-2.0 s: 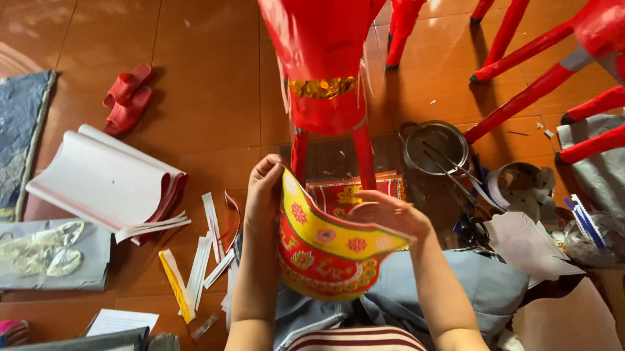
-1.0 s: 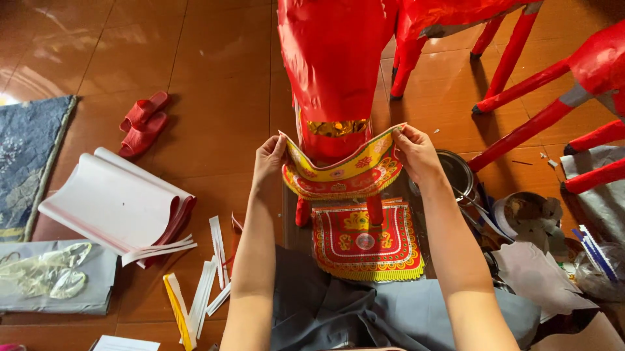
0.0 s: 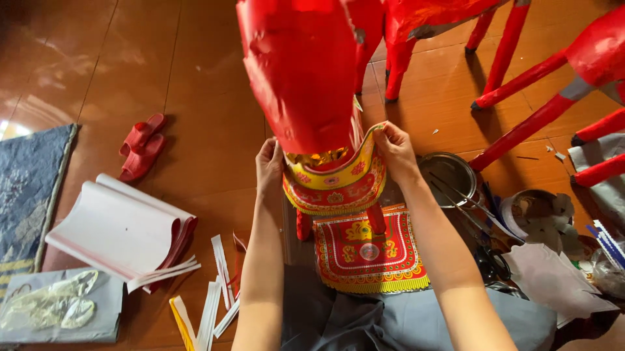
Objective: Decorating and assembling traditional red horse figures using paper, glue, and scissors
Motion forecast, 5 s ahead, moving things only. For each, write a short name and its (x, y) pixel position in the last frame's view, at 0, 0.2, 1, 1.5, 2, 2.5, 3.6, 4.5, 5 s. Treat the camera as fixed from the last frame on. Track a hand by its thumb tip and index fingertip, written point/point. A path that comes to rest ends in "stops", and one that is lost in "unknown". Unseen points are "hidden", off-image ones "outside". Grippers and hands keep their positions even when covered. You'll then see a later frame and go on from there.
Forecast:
red and yellow fringed paper chest panel: (334, 189) (332, 187) (326, 186) (330, 183) (343, 179) (337, 178) (337, 210) (327, 200) (312, 199)
left hand: (280, 140)/(285, 144) (273, 141)/(278, 145) (276, 134)/(279, 133) (293, 130)/(287, 115) (286, 139)/(280, 125) (297, 119)/(288, 107) (265, 235)/(266, 230) (357, 216)/(361, 185) (359, 181)/(347, 149)
right hand: (374, 128)/(372, 136) (371, 129)/(370, 138) (355, 126)/(355, 130) (361, 122)/(361, 124) (358, 123)/(359, 125) (360, 112)/(362, 109) (400, 173)/(396, 135) (363, 199)/(365, 180) (362, 196)/(363, 179)

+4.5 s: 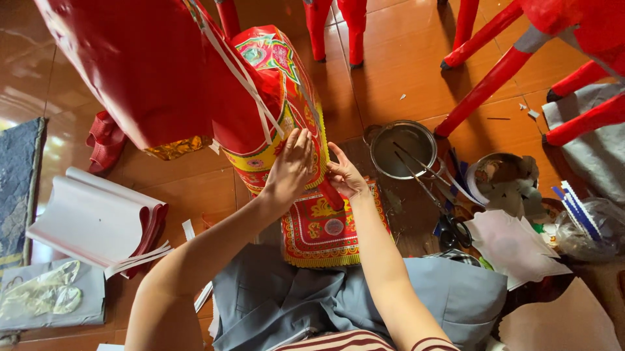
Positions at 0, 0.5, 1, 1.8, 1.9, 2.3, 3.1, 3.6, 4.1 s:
red and yellow fringed paper chest panel: (269, 166) (253, 166) (261, 169) (261, 169) (261, 169) (261, 169) (274, 162) (290, 159) (292, 162)
left hand: (308, 180)/(310, 148) (303, 144)/(288, 112) (341, 217)/(328, 210) (271, 208)/(252, 179) (245, 197)/(237, 179) (252, 161)/(258, 149) (263, 174)/(258, 157) (260, 178)/(256, 159) (255, 175)/(252, 169)
right hand: (327, 164)/(330, 144) (325, 161)/(327, 143) (321, 168)/(326, 155) (331, 195)/(347, 180) (341, 201)/(352, 188) (302, 237)/(304, 238) (242, 196)/(238, 176) (260, 171)/(265, 173) (345, 208)/(341, 212)

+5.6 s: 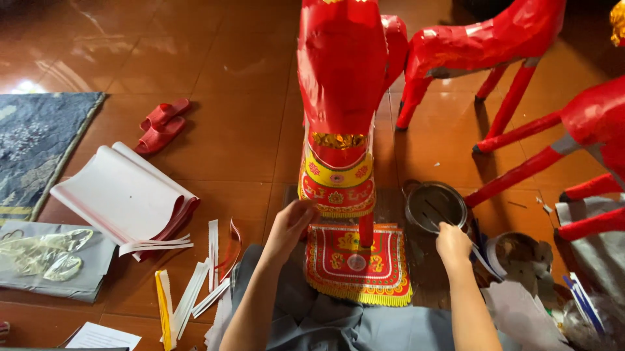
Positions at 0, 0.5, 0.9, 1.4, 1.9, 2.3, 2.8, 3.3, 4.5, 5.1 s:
long-handled glue brush: (434, 222) (427, 219) (424, 188) (405, 125) (402, 95) (397, 99) (440, 216) (410, 230) (365, 79) (316, 122)
left hand: (314, 209)/(318, 201) (338, 146)/(318, 112) (339, 147)/(329, 115) (339, 149)/(332, 120) (343, 145)/(338, 122) (343, 144)/(337, 120) (342, 193)/(333, 158) (325, 194)/(322, 168) (333, 156)/(341, 141) (335, 157)/(337, 146)
right hand: (444, 236)/(440, 233) (430, 243)/(423, 239) (428, 220)/(425, 213) (433, 156)/(428, 149) (432, 131)/(422, 130) (423, 128)/(414, 126) (449, 235)/(446, 233) (414, 247)/(405, 247) (455, 79)/(426, 48) (343, 101)/(349, 125)

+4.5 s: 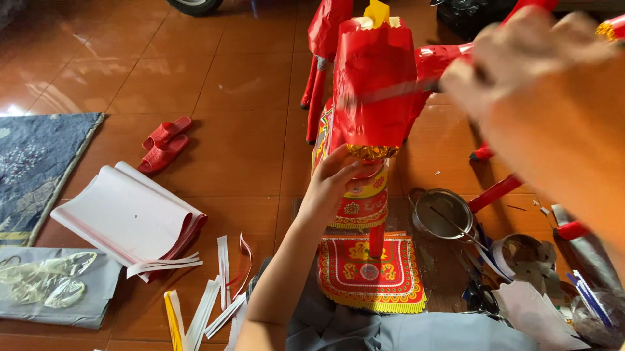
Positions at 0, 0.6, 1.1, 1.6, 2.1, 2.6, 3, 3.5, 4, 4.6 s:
long-handled glue brush: (400, 91) (363, 130) (434, 131) (470, 138) (418, 167) (382, 170) (377, 184) (352, 189) (435, 178) (419, 232)
left hand: (364, 163)/(370, 150) (365, 164)/(366, 154) (366, 167)/(365, 150) (358, 164)/(359, 149) (350, 165)/(347, 139) (351, 164)/(348, 144) (353, 164)/(351, 142) (349, 169)/(352, 145) (339, 176)/(341, 152) (343, 178)/(338, 155)
right hand: (498, 88)/(471, 62) (404, 110)/(406, 131) (541, 132)/(494, 118) (576, 150)/(542, 137) (453, 196)/(441, 185) (396, 207)/(385, 200) (385, 230)/(372, 226) (370, 237)/(358, 234) (444, 214)/(440, 208) (419, 253)/(418, 247)

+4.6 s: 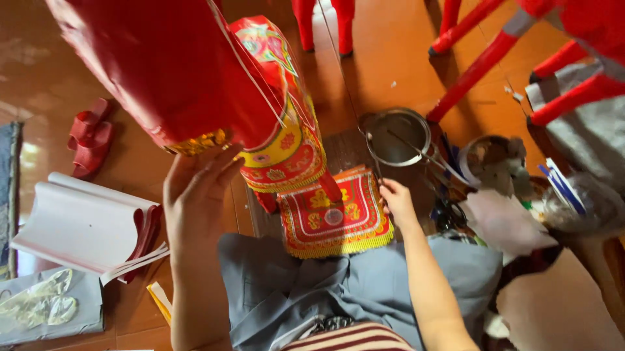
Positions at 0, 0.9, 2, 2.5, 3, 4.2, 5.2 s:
long-handled glue brush: (377, 166) (305, 100) (136, 78) hidden hidden (401, 164) (401, 164)
blue scalloped paper strip: hidden hidden hidden hidden hidden (467, 147) (337, 246)
bunch of blue and white paper strips: hidden hidden hidden hidden hidden (470, 148) (405, 200)
left hand: (217, 168)/(207, 136) (214, 176)/(210, 140) (279, 201)/(271, 187) (282, 200)/(272, 186) (234, 213)/(229, 207) (306, 239)/(310, 231) (310, 256)/(314, 239)
right hand: (380, 188)/(380, 180) (336, 137)/(322, 119) (147, 56)/(155, 74) unknown

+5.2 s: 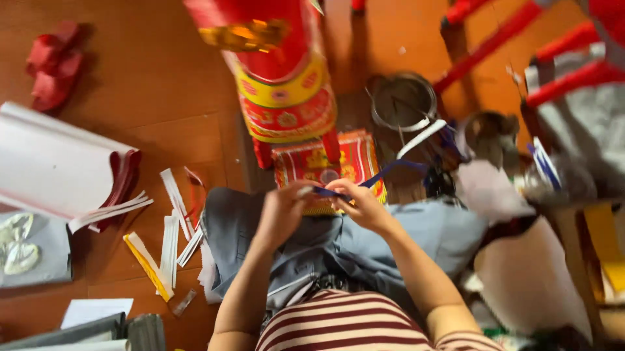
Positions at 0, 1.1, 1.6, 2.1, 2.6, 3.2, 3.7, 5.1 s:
blue scalloped paper strip: (337, 193) (294, 178) (288, 193) (300, 181) (262, 104) (267, 12) (287, 15) (257, 26)
bunch of blue and white paper strips: (405, 156) (396, 135) (474, 121) (455, 152) stops
left hand: (309, 201)/(316, 184) (218, 205)/(221, 201) (255, 195)/(263, 195) (256, 168)/(263, 164) (23, 135)/(16, 133) outside (31, 40)/(46, 52) outside
right hand: (334, 199)/(330, 190) (402, 162)/(397, 164) (501, 117)/(525, 101) (310, 198)/(297, 166) (469, 83)/(476, 73) outside outside outside

